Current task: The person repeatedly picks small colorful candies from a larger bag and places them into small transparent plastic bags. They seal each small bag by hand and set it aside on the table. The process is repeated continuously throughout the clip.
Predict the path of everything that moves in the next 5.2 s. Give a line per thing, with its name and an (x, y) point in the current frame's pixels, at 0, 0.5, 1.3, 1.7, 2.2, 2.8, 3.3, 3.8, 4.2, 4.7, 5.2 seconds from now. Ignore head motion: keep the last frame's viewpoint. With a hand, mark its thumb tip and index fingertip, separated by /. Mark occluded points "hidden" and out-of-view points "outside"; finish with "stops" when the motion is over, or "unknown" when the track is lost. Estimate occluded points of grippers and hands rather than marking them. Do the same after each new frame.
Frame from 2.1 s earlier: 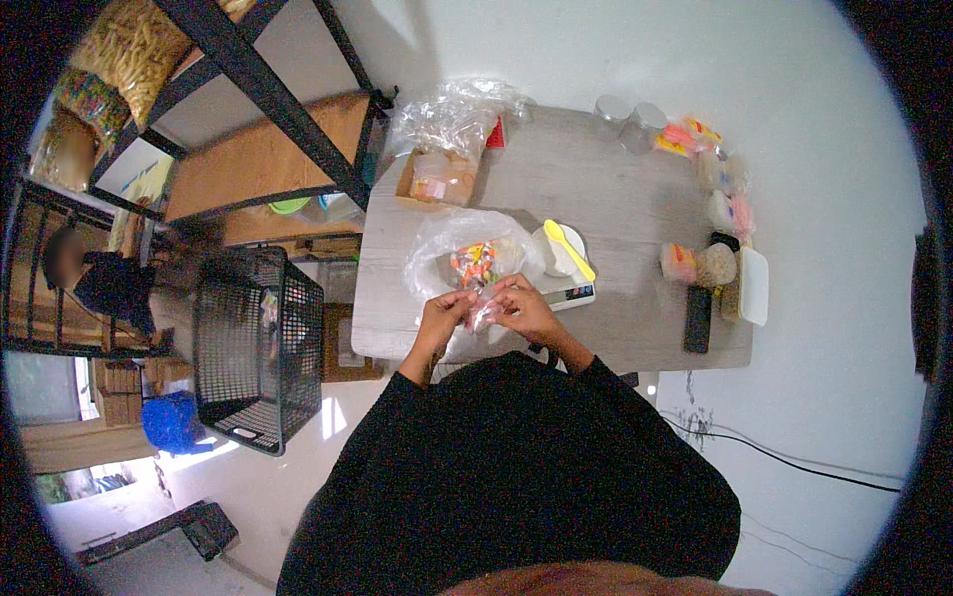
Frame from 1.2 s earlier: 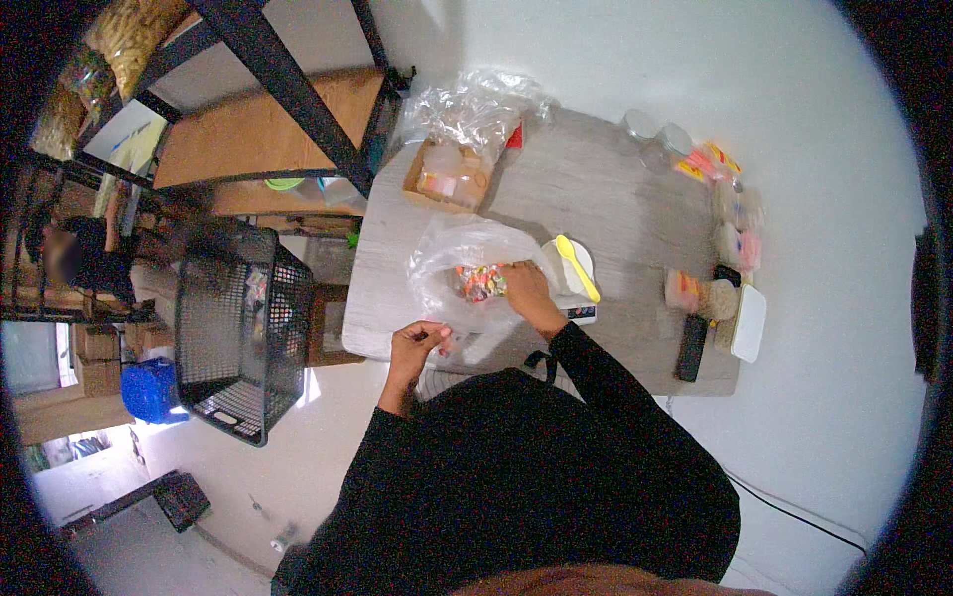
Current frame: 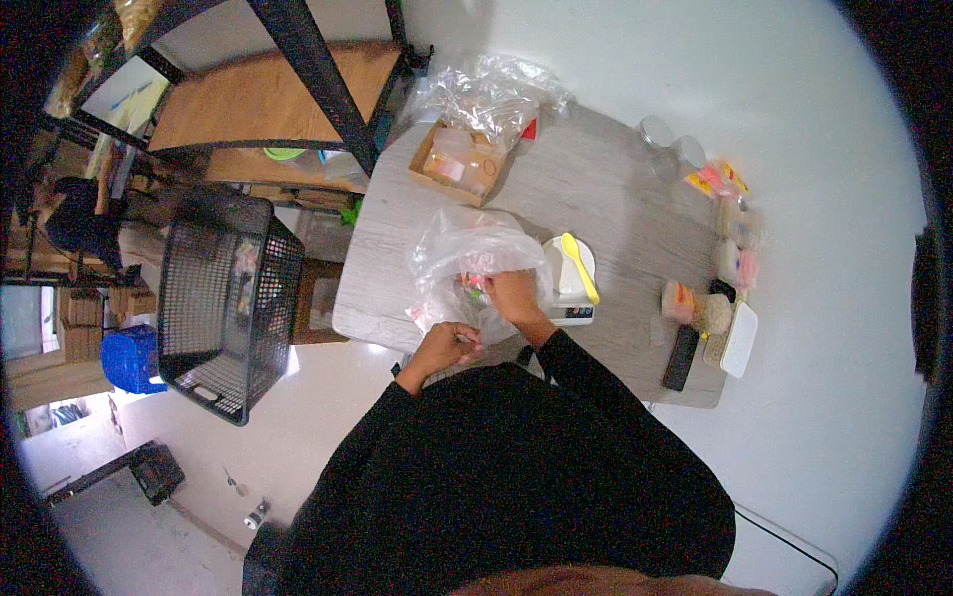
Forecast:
small clear plastic bag with candies: (471, 350) (465, 334) (454, 316) (459, 317) (464, 322) (465, 324) (464, 327) (459, 324) (473, 325) (483, 313) (525, 314)
pinch of small colorful candies: hidden (489, 280) (491, 291) (484, 302) (474, 302) hidden hidden hidden hidden hidden hidden
left hand: (476, 348)/(477, 343) (467, 329)/(468, 327) (453, 305)/(449, 298) (460, 303)/(458, 295) (465, 302)/(468, 296) (462, 300)/(466, 299) (462, 309)/(466, 306) (458, 306)/(460, 304) (471, 305)/(473, 306) (471, 296)/(474, 295) (446, 294)/(450, 283)
right hand: (484, 285)/(488, 275) (488, 291)/(495, 278) (491, 301)/(493, 287) (496, 308)/(489, 295) (485, 309)/(484, 300) (481, 323)/(474, 310) (480, 330)/(463, 317) (478, 321)/(469, 307) (482, 329)/(480, 321) (502, 308)/(506, 289) (547, 308)/(545, 287)

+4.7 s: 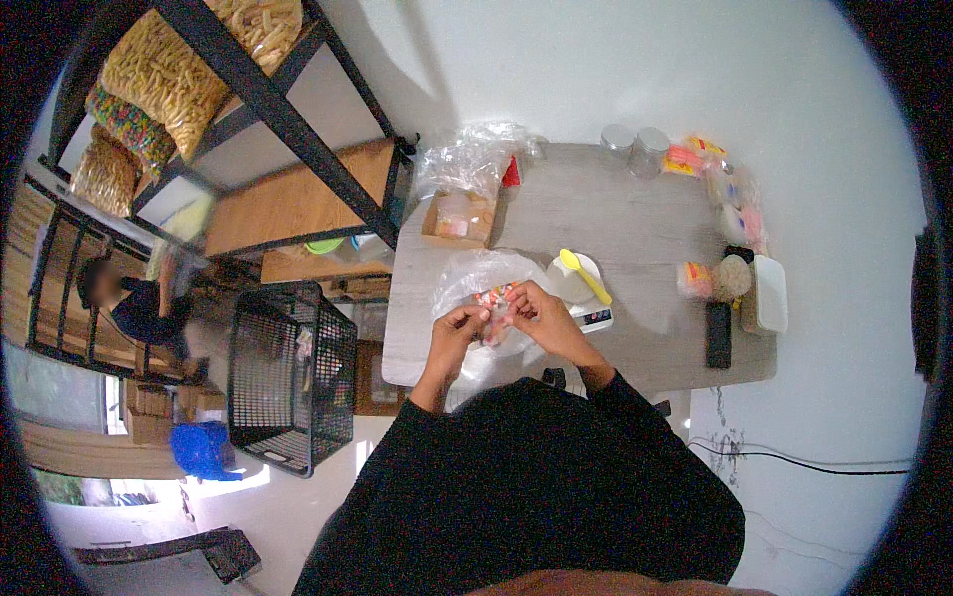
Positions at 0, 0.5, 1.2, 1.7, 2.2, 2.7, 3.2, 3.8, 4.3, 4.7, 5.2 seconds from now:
small clear plastic bag with candies: (496, 326) (528, 315) (454, 362) (368, 379) (282, 370) hidden hidden hidden hidden hidden hidden
left hand: (483, 314)/(487, 314) (460, 316)/(464, 309) (452, 370)/(450, 359) (350, 382)/(353, 378) (298, 370)/(295, 359) (421, 346)/(421, 328) (472, 298)/(452, 281) (441, 306)/(418, 296) (458, 358)/(446, 335) (453, 355)/(441, 342) (431, 347)/(427, 341)
right hand: (508, 316)/(509, 300) (544, 304)/(538, 288) (460, 358)/(456, 347) (389, 372)/(379, 356) (408, 384)/(399, 370) (496, 386)/(496, 371) (523, 314)/(544, 304) (539, 316)/(562, 293) (557, 322)/(563, 298) (557, 328)/(561, 304) (563, 321)/(563, 302)

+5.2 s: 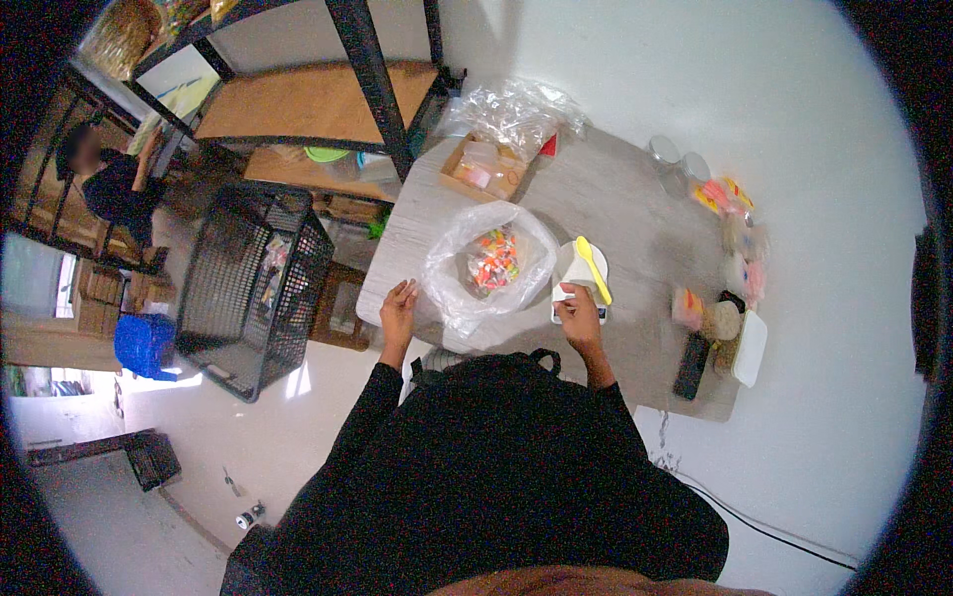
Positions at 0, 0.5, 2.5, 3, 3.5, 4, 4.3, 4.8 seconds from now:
small empty clear plastic bag: (429, 317) (430, 308) (514, 286) (512, 288) (505, 296) (506, 298) (497, 307) (490, 313)
left hand: (415, 292)/(411, 284) (421, 286)/(423, 281) (503, 285)/(498, 284) (507, 290)/(496, 290) (494, 321)/(490, 276) (496, 327)/(491, 291) (495, 325)/(489, 296) (490, 327)/(487, 300)
right hand: (557, 305)/(563, 286) (551, 296)/(555, 277) (524, 284)/(519, 280) (514, 295)/(508, 288) (519, 299)/(505, 292) (509, 310)/(504, 298) (502, 317)/(498, 306) (490, 319)/(495, 309)

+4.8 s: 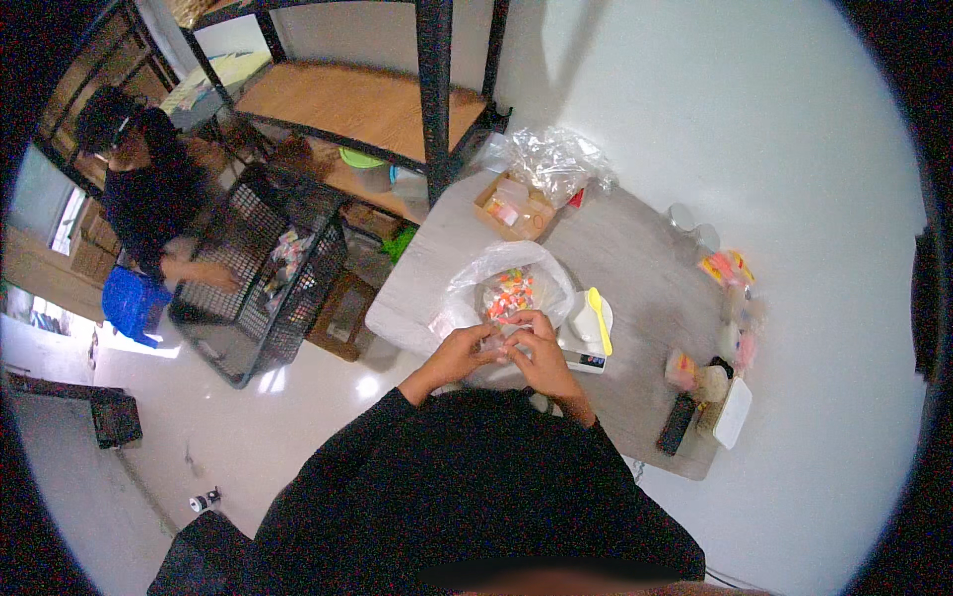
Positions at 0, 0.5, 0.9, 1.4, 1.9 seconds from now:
small empty clear plastic bag: (500, 346) (463, 307) (475, 284) (466, 285) (461, 301)
left hand: (499, 359)/(499, 333) (469, 318)/(465, 298) (487, 296)/(482, 283) (477, 298)/(472, 280) (469, 313)/(465, 293)
right hand: (503, 351)/(508, 342) (542, 299)/(570, 271) (551, 292)/(554, 275) (543, 287)/(550, 272) (519, 296)/(517, 288)

